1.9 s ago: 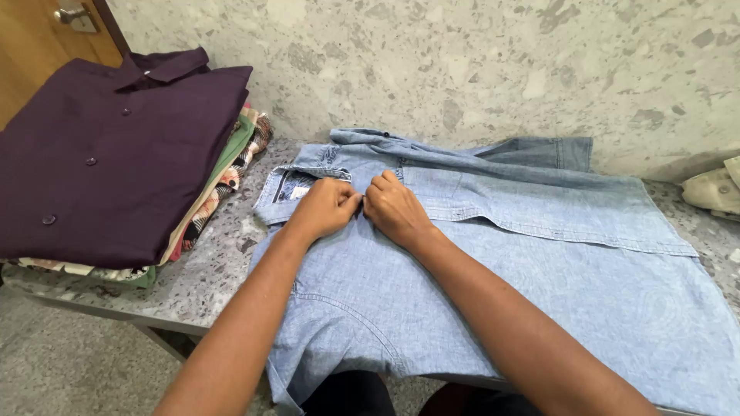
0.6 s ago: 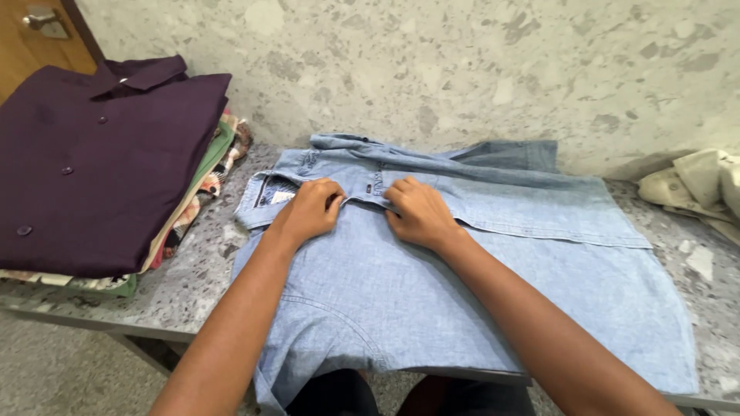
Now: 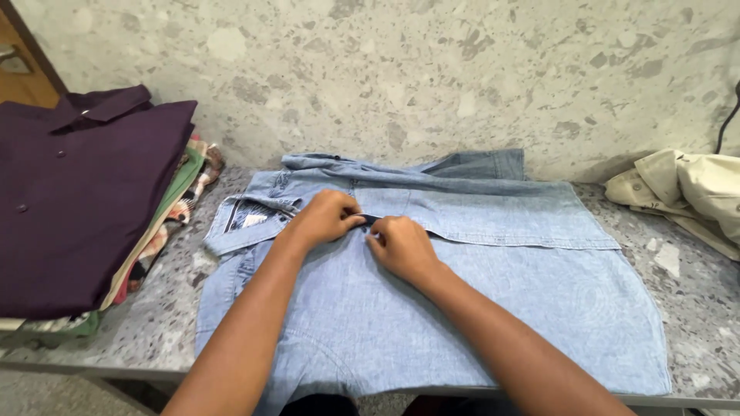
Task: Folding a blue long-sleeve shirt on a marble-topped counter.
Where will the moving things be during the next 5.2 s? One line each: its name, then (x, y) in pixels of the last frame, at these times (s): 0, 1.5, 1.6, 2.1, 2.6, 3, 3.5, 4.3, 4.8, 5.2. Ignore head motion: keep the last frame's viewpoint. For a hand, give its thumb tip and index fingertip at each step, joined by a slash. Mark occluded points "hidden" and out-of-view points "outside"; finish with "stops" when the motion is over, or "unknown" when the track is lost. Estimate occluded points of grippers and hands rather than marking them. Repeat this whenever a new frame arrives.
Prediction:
light blue denim long-sleeve shirt: (437, 248) (441, 249) (442, 249) (440, 249) (443, 248) (444, 248) (445, 249) (445, 252) (425, 257) (415, 252)
left hand: (363, 222)/(361, 214) (368, 221)/(365, 225) (367, 221)/(366, 224) (367, 229)/(369, 218) (369, 227)/(363, 223) (370, 225)/(362, 216) (368, 226)/(358, 219) (369, 228)/(369, 225) (368, 225)/(367, 221) (412, 221)/(413, 213)
right hand: (368, 241)/(375, 237) (372, 228)/(374, 223) (373, 228)/(375, 222) (374, 228)/(378, 224) (375, 228)/(376, 224) (377, 227)/(377, 224) (377, 227)/(377, 224) (373, 234)/(376, 226) (418, 240)/(421, 220) (415, 240)/(422, 224)

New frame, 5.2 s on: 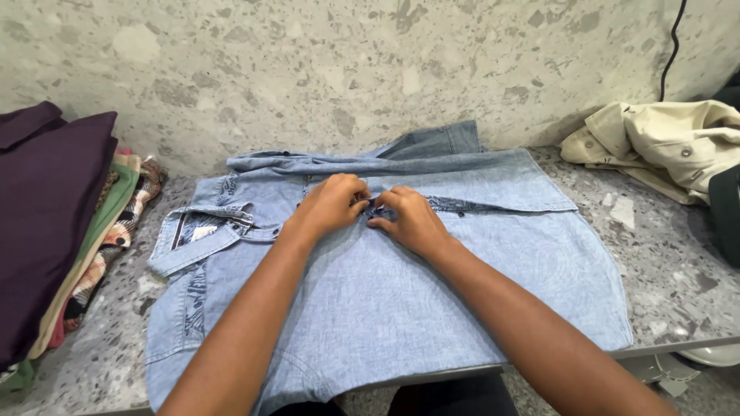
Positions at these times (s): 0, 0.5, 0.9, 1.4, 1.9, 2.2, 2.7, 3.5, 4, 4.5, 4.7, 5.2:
left hand: (365, 205)/(365, 196) (365, 209)/(363, 208) (368, 203)/(367, 209) (368, 202)/(366, 208) (370, 211)/(369, 211) (373, 220)/(369, 208) (373, 216)/(370, 203) (371, 211)/(372, 207) (367, 215)/(371, 208) (371, 216)/(364, 209) (368, 219)/(368, 213) (366, 213)/(370, 210)
right hand: (371, 225)/(376, 206) (376, 225)/(377, 215) (374, 217)/(375, 208) (372, 214)/(378, 210) (374, 212)/(378, 212) (376, 215)/(379, 214) (377, 211)/(380, 209) (376, 218)/(378, 214) (377, 213)/(384, 212) (378, 216)/(380, 212) stops

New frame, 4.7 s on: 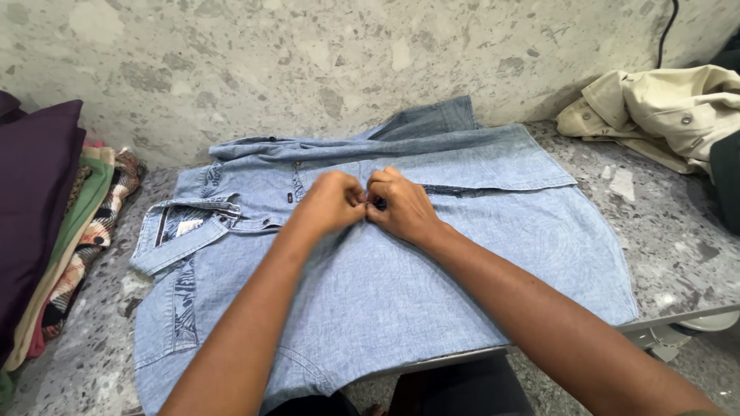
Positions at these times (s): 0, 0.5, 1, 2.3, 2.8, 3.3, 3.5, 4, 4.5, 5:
left hand: (361, 208)/(360, 201) (358, 202)/(363, 198) (357, 199)/(359, 194) (406, 180)/(401, 177) (407, 175)/(402, 170) (406, 190)/(402, 183) (405, 194)/(399, 189) (406, 183)/(403, 188) (408, 197)/(409, 184) (407, 188)/(405, 181)
right hand: (369, 206)/(373, 200) (367, 208)/(369, 201) (371, 206)/(374, 195) (415, 203)/(418, 196) (415, 204)/(411, 193) (411, 197)/(414, 193) (413, 196)/(413, 191) (412, 195)/(413, 193) (412, 193)/(428, 180) (414, 190)/(417, 187)

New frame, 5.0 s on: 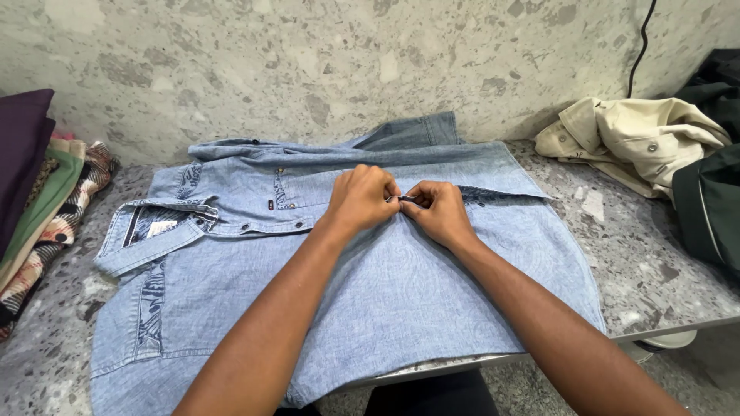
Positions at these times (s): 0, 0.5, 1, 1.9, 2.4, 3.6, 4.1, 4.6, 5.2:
light blue denim long-sleeve shirt: (356, 240) (357, 241) (356, 239) (343, 231) stops
left hand: (396, 202)/(394, 195) (402, 206)/(390, 203) (408, 195)/(393, 187) (430, 195)/(426, 192) (428, 195)/(422, 189) (438, 203)/(434, 197) (431, 202)/(432, 194) (435, 199)/(426, 190) (435, 196)/(434, 191)
right hand: (402, 204)/(405, 201) (405, 209)/(411, 186) (447, 207)/(453, 202) (439, 202)/(441, 201) (438, 211)/(438, 201) (441, 200)/(453, 187) (440, 205)/(446, 198) (444, 200)/(447, 192) (446, 197)/(449, 192)

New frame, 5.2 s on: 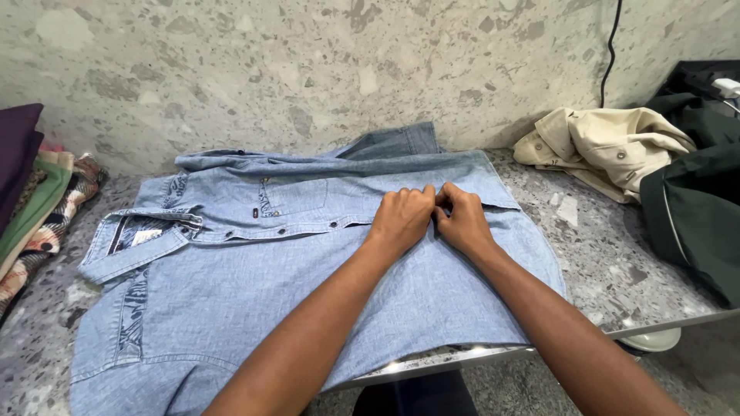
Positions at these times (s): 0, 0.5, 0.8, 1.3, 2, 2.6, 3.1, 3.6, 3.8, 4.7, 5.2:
left hand: (423, 205)/(422, 200) (424, 214)/(421, 207) (425, 212)/(417, 204) (457, 193)/(453, 187) (452, 190)/(450, 187) (454, 199)/(451, 193) (456, 201)/(456, 199) (462, 205)/(460, 195) (462, 204)/(464, 193) (468, 215)/(463, 212) (441, 214)/(433, 214)
right hand: (434, 206)/(437, 202) (445, 219)/(456, 191) (464, 209)/(469, 208) (469, 226)/(471, 209) (479, 209)/(471, 200) (463, 214)/(466, 207) (463, 209)/(465, 201) (465, 205)/(479, 192) (464, 206)/(477, 169) (477, 209)/(475, 199) (478, 213)/(477, 207)

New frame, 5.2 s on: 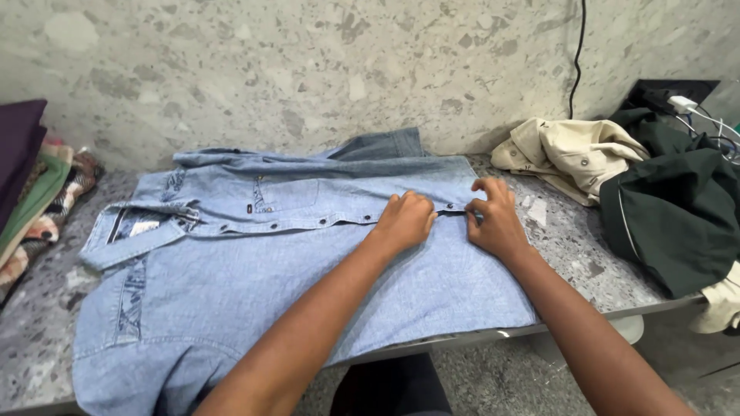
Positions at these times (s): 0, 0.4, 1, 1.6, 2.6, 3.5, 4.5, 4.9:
light blue denim long-sleeve shirt: (324, 233) (328, 250) (327, 253) (333, 246) (336, 242) (334, 244) (338, 241) (330, 243)
left hand: (434, 217)/(427, 217) (338, 235)/(342, 215) (180, 231)/(190, 206) (158, 226)/(170, 214) (164, 263)/(177, 232) (142, 244)/(146, 222) (201, 233)/(198, 224) (224, 286)/(231, 267)
right hand: (469, 216)/(468, 210) (460, 216)/(459, 193) (427, 216)/(439, 198) (411, 207)/(427, 182) (415, 201)/(429, 179) unknown

